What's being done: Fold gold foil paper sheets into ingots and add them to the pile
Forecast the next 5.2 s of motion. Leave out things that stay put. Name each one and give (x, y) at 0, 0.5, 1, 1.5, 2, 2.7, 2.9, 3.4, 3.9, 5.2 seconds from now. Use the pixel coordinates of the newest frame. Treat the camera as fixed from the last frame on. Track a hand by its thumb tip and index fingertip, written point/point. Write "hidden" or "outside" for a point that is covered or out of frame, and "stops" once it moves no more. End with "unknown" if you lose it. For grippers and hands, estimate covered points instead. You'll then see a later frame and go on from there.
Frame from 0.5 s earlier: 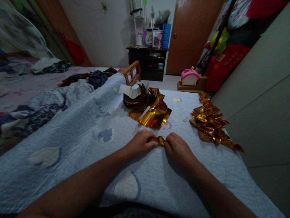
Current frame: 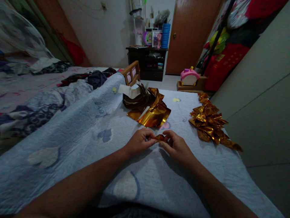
left hand: (157, 141)/(154, 142) (158, 140)/(155, 145) (160, 144)/(154, 148) (158, 140)/(151, 145) (157, 138)/(151, 144) (160, 144)/(157, 149) (161, 145)/(158, 149) (157, 138)/(155, 143) (160, 138)/(161, 136) (159, 142)/(160, 139)
right hand: (161, 142)/(161, 136) (163, 141)/(162, 145) (160, 143)/(160, 147) (166, 141)/(168, 145) (167, 145)/(163, 139) (160, 145)/(162, 146) (162, 145)/(163, 146) (171, 132)/(170, 133) (166, 137)/(165, 141) (164, 141)/(162, 142)

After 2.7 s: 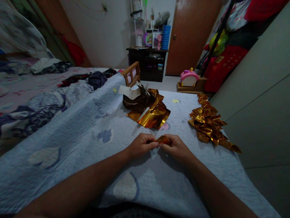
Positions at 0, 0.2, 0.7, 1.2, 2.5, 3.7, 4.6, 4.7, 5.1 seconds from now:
gold foil paper ingot: (163, 140) (164, 140) (160, 134) (162, 137) (158, 140) (161, 149) (161, 143) stops
left hand: (160, 145)/(156, 150) (160, 145)/(158, 150) (157, 138)/(155, 143) (159, 139)/(161, 137) (158, 143)/(160, 139) (155, 149)/(158, 147) (156, 144)/(156, 141) (156, 144)/(156, 142) (156, 144)/(159, 142)
right hand: (160, 145)/(161, 147) (161, 145)/(162, 147) (170, 133)/(170, 134) (165, 138)/(164, 142) (164, 141)/(161, 143) (163, 148)/(165, 153) (167, 146)/(166, 145) stops

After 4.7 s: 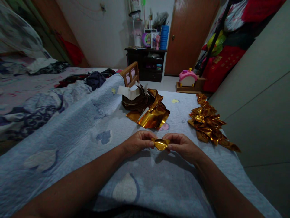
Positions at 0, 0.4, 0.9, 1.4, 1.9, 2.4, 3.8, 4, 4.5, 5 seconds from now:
gold foil paper ingot: (161, 144) (161, 143) (161, 144) (161, 144) (161, 143) (161, 142) (184, 123) (207, 118) hidden hidden
left hand: (156, 145)/(156, 142) (156, 145)/(159, 143) (156, 145)/(156, 143) (157, 142)/(156, 145) (157, 141)/(156, 141) (157, 141)/(157, 138) (152, 139)/(158, 131) (152, 139)/(158, 131) (153, 141)/(158, 137) (152, 138)/(156, 138)
right hand: (167, 147)/(165, 145) (166, 146)/(165, 144) (168, 146)/(167, 147) (167, 146)/(168, 144) (166, 144)/(168, 142) (166, 144)/(168, 141) (190, 122)/(192, 123) (212, 118)/(214, 119) (222, 119)/(225, 117) (185, 126)/(184, 127)

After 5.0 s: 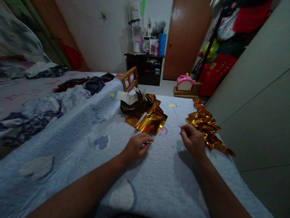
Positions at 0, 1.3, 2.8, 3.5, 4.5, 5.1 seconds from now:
gold foil sheet with white back: (150, 124) (149, 123) (150, 122) (158, 137) (165, 138) (155, 148)
left hand: (150, 143)/(154, 143) (150, 135)/(152, 129) (143, 124)/(144, 129) (153, 140)/(154, 143) (157, 145)/(160, 146) (153, 138)/(156, 134)
right hand: (182, 130)/(181, 131) (169, 140)/(167, 142) (169, 141)/(167, 142) (169, 133)/(166, 131) (169, 138)/(170, 134) (164, 154)/(161, 153)

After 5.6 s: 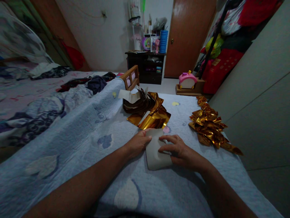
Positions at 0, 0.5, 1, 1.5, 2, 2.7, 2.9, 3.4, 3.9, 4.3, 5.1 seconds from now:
gold foil sheet with white back: (158, 149) (156, 148) (155, 145) (153, 145) (154, 145) (152, 150) (153, 151) (156, 149) (158, 151) (158, 149) (161, 150)
left hand: (156, 139)/(158, 132) (155, 137)/(157, 132) (154, 138)/(157, 131) (153, 138)/(157, 132) (152, 138)/(156, 131) (151, 139)/(154, 131) (153, 140)/(153, 131) (152, 145)/(156, 136) (152, 144)/(161, 145) (156, 144)/(156, 147) (158, 145)/(159, 141)
right hand: (170, 157)/(158, 153) (167, 166)/(152, 154) (170, 146)/(158, 133) (159, 161)/(149, 147) (170, 146)/(159, 132) (164, 161)/(147, 153) (166, 161)/(149, 155) (162, 158)/(158, 161) (164, 149)/(162, 143) (163, 145)/(164, 139) (164, 143)/(162, 145)

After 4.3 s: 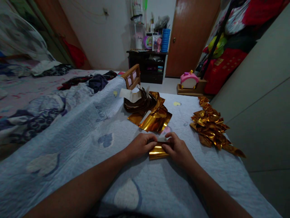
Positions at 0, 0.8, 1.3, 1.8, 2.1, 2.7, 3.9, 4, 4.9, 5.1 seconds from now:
left hand: (156, 145)/(157, 147) (158, 145)/(160, 141) (158, 144)/(158, 146) (158, 145)/(157, 147) (157, 145)/(157, 147) (159, 147)/(156, 146) (158, 141)/(155, 144) stops
right hand: (163, 146)/(164, 140) (165, 143)/(163, 145) (166, 141)/(169, 147) (167, 141)/(166, 144) (167, 140)/(166, 145) (168, 140)/(167, 144) (167, 142)/(167, 146) (167, 143)/(167, 147) stops

